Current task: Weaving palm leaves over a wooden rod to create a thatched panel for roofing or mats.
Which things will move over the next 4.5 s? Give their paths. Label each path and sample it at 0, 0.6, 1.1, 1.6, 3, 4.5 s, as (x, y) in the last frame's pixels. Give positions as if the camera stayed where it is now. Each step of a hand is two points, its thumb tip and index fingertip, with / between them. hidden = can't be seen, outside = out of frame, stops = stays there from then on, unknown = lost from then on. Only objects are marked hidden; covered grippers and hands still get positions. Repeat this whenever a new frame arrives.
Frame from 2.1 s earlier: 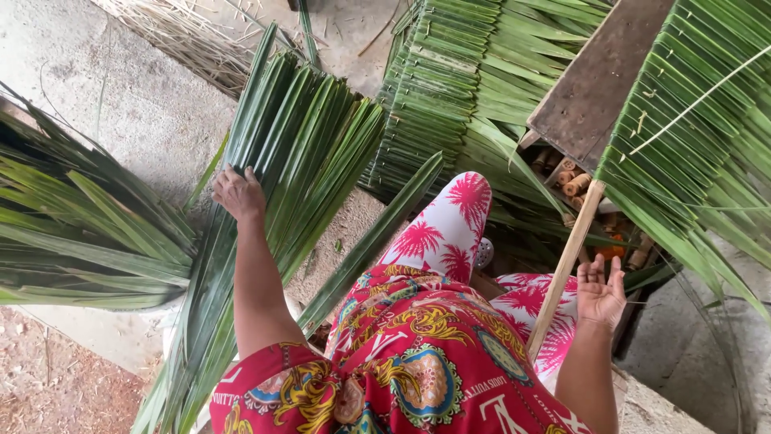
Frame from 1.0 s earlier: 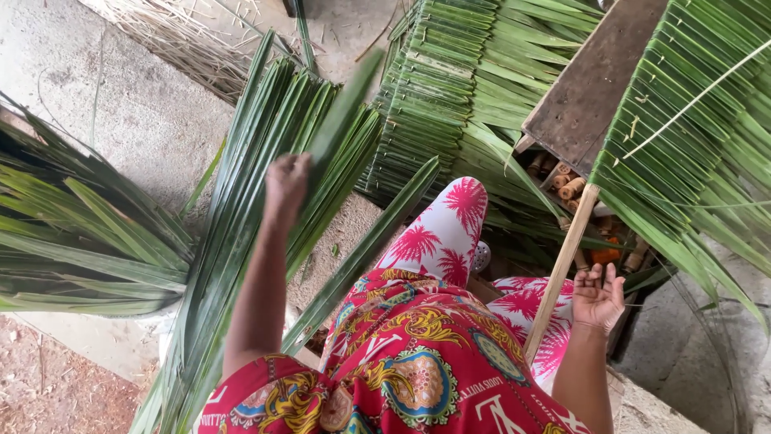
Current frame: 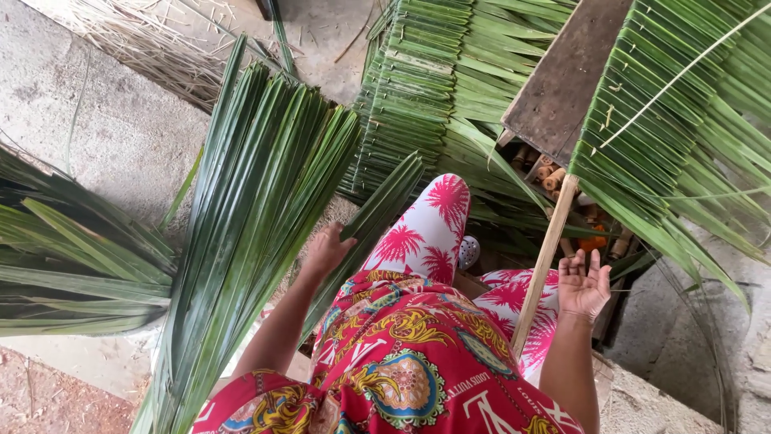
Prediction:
long green palm leaf: (361, 239) (367, 232) (368, 232) (368, 231) (375, 224) (528, 191)
long green palm leaf: (376, 224) (383, 223) (385, 224) (376, 222) (366, 213) (568, 202)
left hand: (359, 243)/(346, 231) (373, 204)/(359, 193) (383, 209)/(372, 202) (382, 207)/(375, 199) (396, 199)/(394, 185) (501, 213)/(507, 174)
right hand: (611, 265)/(596, 250) (614, 266)/(598, 251) (614, 272)/(599, 256) (616, 272)/(602, 256) (437, 169)/(439, 170) (704, 276)/(693, 291)

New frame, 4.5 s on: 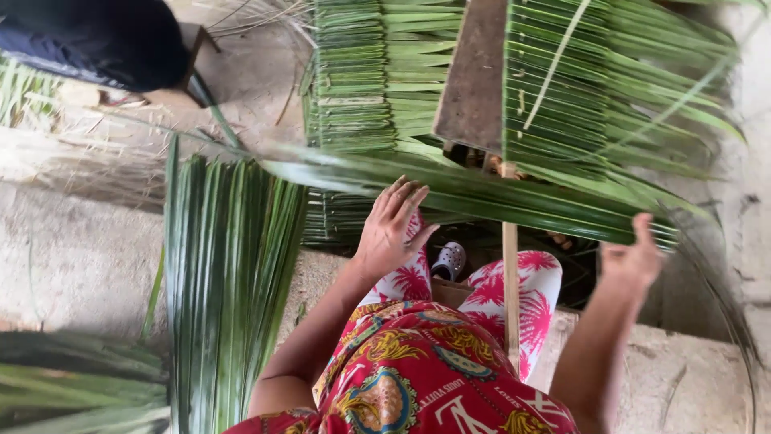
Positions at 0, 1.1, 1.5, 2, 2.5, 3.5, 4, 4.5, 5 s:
long green palm leaf: (464, 193) (455, 194) (452, 188) (465, 188) (464, 186) (525, 199) (545, 205) (553, 204) (545, 204)
long green palm leaf: (470, 203) (459, 201) (455, 195) (467, 195) (467, 192) (525, 204) (545, 211) (552, 210) (544, 209)
left hand: (438, 224)/(427, 188) (491, 206)/(499, 173) (498, 200)/(503, 169) (498, 201)/(503, 172) (497, 195)/(498, 171) (505, 188)/(479, 193) (503, 184)/(489, 187) (500, 184)/(487, 184) (499, 184)/(483, 184)
right hand: (649, 216)/(648, 232) (574, 202)/(567, 209) (580, 195)/(569, 206) (528, 184)/(516, 199) (508, 179)/(508, 194) (500, 193)/(504, 204) (511, 184)/(506, 206) (569, 197)/(544, 208) (554, 193)/(546, 211)

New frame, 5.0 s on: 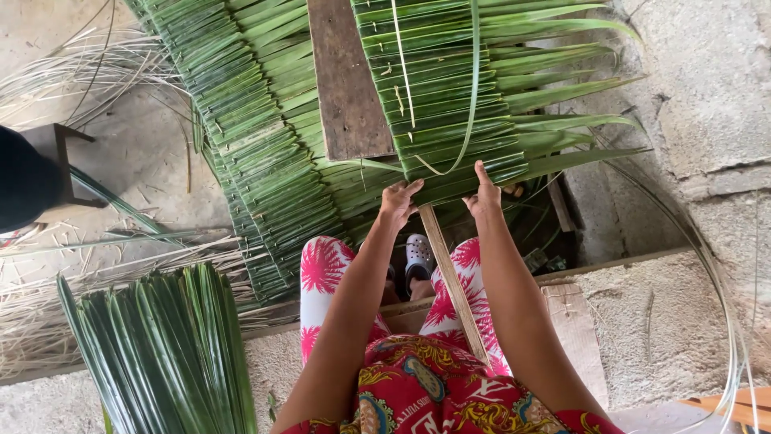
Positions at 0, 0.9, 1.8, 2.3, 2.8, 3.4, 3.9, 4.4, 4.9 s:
left hand: (422, 180)/(410, 181) (412, 168)/(412, 167) (411, 197)/(429, 208) (409, 193)/(436, 198) (408, 190)/(439, 199) (398, 176)/(417, 189) (420, 159)/(411, 173) (419, 156)/(415, 166) (419, 158)/(415, 164)
right hand: (480, 165)/(482, 181) (486, 183)/(488, 202) (483, 161)/(490, 185) (483, 156)/(488, 180) (478, 159)/(481, 181) (481, 153)/(493, 171) (481, 156)/(491, 171) (476, 155)/(484, 167) (469, 161)/(467, 177)

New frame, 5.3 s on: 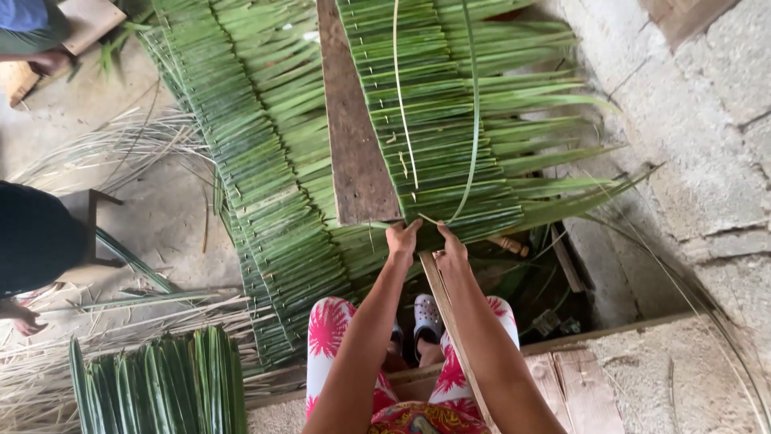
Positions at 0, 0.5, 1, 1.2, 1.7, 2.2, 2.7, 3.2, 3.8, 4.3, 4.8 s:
long green palm leaf: (472, 229) (470, 225) (474, 226) (473, 229) (469, 224) (471, 225) (471, 225) (476, 222) (488, 214) stops
long green palm leaf: (472, 234) (470, 230) (474, 231) (473, 234) (469, 229) (471, 230) (471, 230) (476, 227) (488, 219) stops
palm thatch panel on wooden rod: (431, 121) (424, 100) (427, 97) (429, 106) (434, 132) (434, 132) (432, 134) (433, 128) (447, 122) (442, 126) (442, 129)
thin pale stitching strip: (476, 96) outside outside (385, 126) (398, 154) (399, 151) (416, 178) (405, 156) (430, 119) (445, 107) (453, 94)
left hand: (421, 220)/(418, 227) (410, 185)/(404, 176) (418, 174)/(414, 177) (411, 166)/(407, 168) (418, 207)/(418, 206) (423, 209)/(422, 209) (425, 213)/(421, 213) (429, 211)/(424, 212) (433, 213)/(438, 211) (409, 229)/(419, 225) (430, 229)/(440, 225)
right hand: (436, 220)/(447, 239) (436, 220)/(451, 236) (438, 219)/(452, 238) (439, 216)/(454, 236) (440, 216)/(450, 234) (439, 217)/(443, 230) (440, 220)/(449, 236) (440, 217)/(450, 225) (449, 191)/(459, 209) (445, 195)/(459, 212) (446, 201)/(461, 214)

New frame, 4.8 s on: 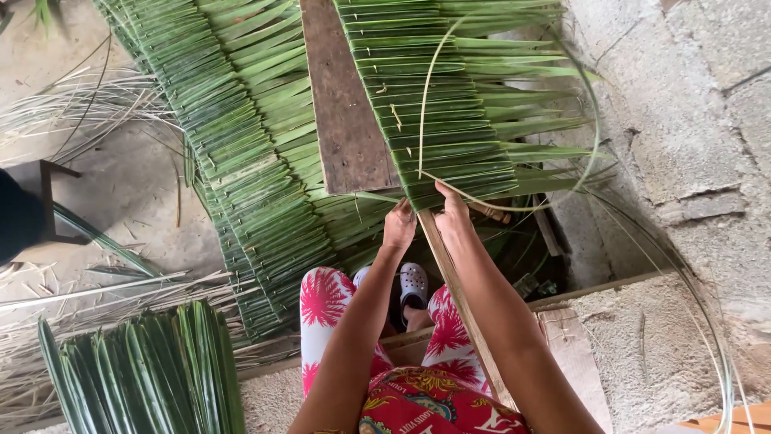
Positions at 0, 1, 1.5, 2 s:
thin pale stitching strip: (436, 60) (463, 212) (454, 213) (405, 142)
left hand: (412, 204)/(422, 199) (400, 202)/(404, 199) (409, 170)/(413, 174) outside

